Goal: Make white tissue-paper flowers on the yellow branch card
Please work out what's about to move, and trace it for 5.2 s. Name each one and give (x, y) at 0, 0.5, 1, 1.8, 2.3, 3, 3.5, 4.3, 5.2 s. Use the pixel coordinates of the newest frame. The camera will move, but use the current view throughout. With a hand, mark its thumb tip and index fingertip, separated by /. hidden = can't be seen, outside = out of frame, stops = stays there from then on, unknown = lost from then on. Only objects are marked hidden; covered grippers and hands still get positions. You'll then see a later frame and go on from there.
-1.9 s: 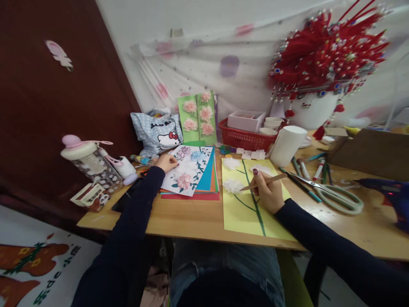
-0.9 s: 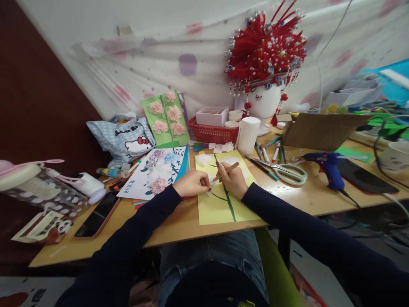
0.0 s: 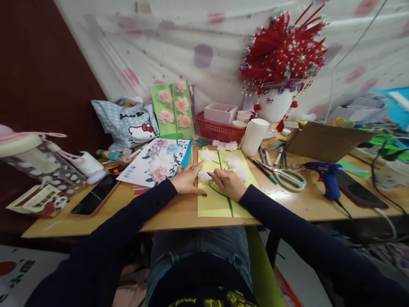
brown wooden stick tool: (222, 178) (227, 171) (232, 169) (232, 170) (233, 170) (230, 170) (230, 173) (225, 173) (237, 168)
small white tissue square: hidden hidden hidden hidden (167, 158) (214, 184) (213, 172) hidden hidden
left hand: (207, 196)/(205, 162) (207, 196)/(204, 161) (184, 160)/(186, 154) (152, 157)/(150, 156) (166, 155)/(162, 153) (213, 182)/(212, 182) (211, 177)/(213, 174) (207, 197)/(209, 162) (155, 150)/(157, 147)
right hand: (210, 174)/(217, 182) (215, 165)/(218, 177) (224, 161)/(223, 174) (223, 162)/(222, 175) (225, 162)/(223, 176) (224, 160)/(224, 174) (218, 167)/(221, 178) (214, 169)/(218, 178) (230, 158)/(226, 173)

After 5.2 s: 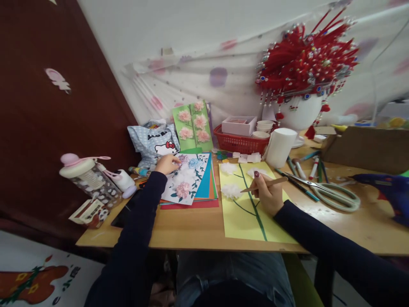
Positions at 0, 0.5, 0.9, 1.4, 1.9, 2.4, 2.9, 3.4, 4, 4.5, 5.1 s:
brown wooden stick tool: (265, 184) (263, 185) (261, 185) (263, 185) (266, 191) (253, 191) (253, 194) (251, 192) (242, 197) (252, 189) (258, 185)
small white tissue square: hidden hidden hidden (186, 168) (223, 201) (232, 192) (230, 195) (230, 193) hidden hidden hidden
left hand: (177, 166)/(179, 163) (179, 165)/(181, 165) (177, 162)/(179, 163) (186, 164)/(186, 164) (220, 193)/(220, 197) (224, 192)/(228, 197) (227, 189)/(230, 193) (227, 189)/(230, 190) (232, 219)/(232, 176) (231, 219)/(229, 175) (182, 143)/(185, 143)
right hand: (256, 174)/(252, 190) (252, 175)/(252, 190) (252, 175)/(252, 190) (253, 176)/(252, 191) (258, 181)/(253, 199) (238, 187)/(241, 200) (239, 189)/(241, 201) (235, 187)/(240, 199) (229, 195)/(237, 203) (241, 181)/(241, 193) (250, 174)/(248, 190)

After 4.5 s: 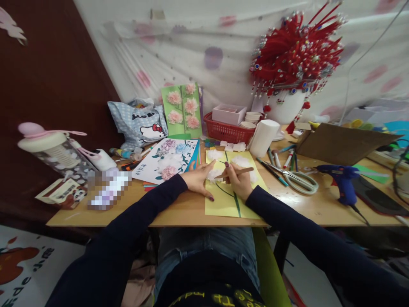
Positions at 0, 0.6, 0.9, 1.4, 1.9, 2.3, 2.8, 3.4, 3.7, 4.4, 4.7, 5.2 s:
brown wooden stick tool: (235, 172) (241, 169) (241, 169) (240, 169) (247, 167) (242, 174) (235, 175) (232, 179) (239, 174) (228, 177) (237, 171) (237, 173)
small white tissue square: hidden hidden hidden hidden (203, 160) (221, 184) (217, 175) hidden hidden hidden hidden hidden
left hand: (214, 199)/(215, 160) (170, 124)/(173, 125) (168, 145)/(171, 144) (171, 146)/(172, 149) (201, 157)/(200, 158) (218, 182)/(219, 183) (216, 194)/(219, 163) (215, 199)/(216, 164) stops
right hand: (226, 164)/(225, 176) (235, 158)/(231, 174) (233, 159)/(230, 174) (233, 159)/(231, 174) (241, 156)/(235, 172) (234, 165)/(232, 180) (224, 171)/(226, 181) (220, 174)/(226, 182) (230, 166)/(229, 178) (216, 173)/(223, 181) (227, 163)/(227, 176) (227, 166)/(226, 179)

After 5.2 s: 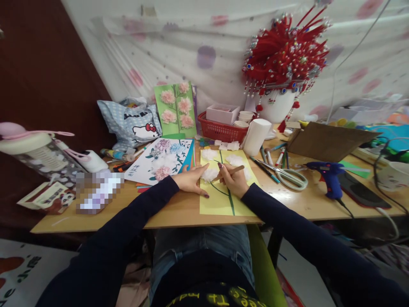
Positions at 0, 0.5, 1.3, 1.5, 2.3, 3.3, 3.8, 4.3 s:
brown wooden stick tool: (230, 172) (233, 173) (239, 171) (240, 182) (224, 182) (232, 170) (235, 167) (234, 166)
small white tissue square: hidden hidden (183, 168) (206, 190) (207, 177) hidden hidden hidden
left hand: (209, 199)/(210, 165) (157, 147)/(160, 146) (182, 167)/(180, 169) (203, 187)/(204, 189) (209, 198)/(210, 166) (209, 198)/(208, 165) (164, 147)/(169, 146) (174, 153)/(172, 154)
right hand: (220, 165)/(220, 178) (224, 164)/(222, 178) (232, 162)/(227, 178) (230, 174)/(225, 189) (210, 178)/(216, 186) (224, 161)/(220, 175) (229, 157)/(224, 172) (228, 156)/(223, 172)

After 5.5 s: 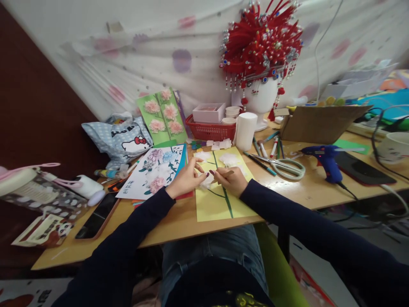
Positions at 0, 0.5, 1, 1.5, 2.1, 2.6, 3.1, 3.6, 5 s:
brown wooden stick tool: (224, 175) (217, 185) (228, 168) (230, 167) (230, 168) (229, 170) (221, 175) (222, 171) (218, 178)
small white tissue square: hidden hidden hidden hidden hidden hidden (174, 173) (215, 193) hidden
left hand: (208, 175)/(203, 162) (210, 202)/(202, 163) (209, 201)/(200, 163) (170, 165)/(172, 163) (153, 174)/(157, 174) (149, 168)/(151, 166) (170, 174)/(171, 168) (209, 191)/(211, 188) (207, 202)/(199, 166)
right hand: (212, 172)/(218, 182) (204, 186)/(215, 189) (219, 161)/(220, 174) (223, 158)/(223, 174) (220, 159)/(221, 175) (219, 161)/(220, 176) (210, 170)/(215, 182) (209, 167)/(212, 178) (203, 177)/(210, 185)

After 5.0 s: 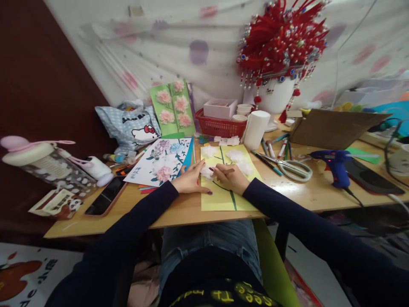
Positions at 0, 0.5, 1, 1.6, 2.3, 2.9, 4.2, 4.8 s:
brown wooden stick tool: (226, 171) (236, 166) (234, 167) (234, 167) (230, 168) (235, 168) (224, 170) (222, 173)
small white tissue square: hidden hidden hidden hidden (206, 180) (215, 170) hidden hidden
left hand: (212, 194)/(207, 159) (178, 156)/(181, 157) (158, 160)/(157, 160) (155, 157)/(159, 151) (206, 175)/(208, 165) (210, 173)/(213, 162) (210, 194)/(209, 161) (209, 193)/(207, 160)
right hand: (212, 168)/(217, 178) (226, 158)/(222, 170) (226, 159)/(220, 171) (225, 159)/(219, 171) (222, 160)/(222, 174) (224, 161)/(223, 175) (212, 167)/(217, 177) (209, 169)/(216, 178)

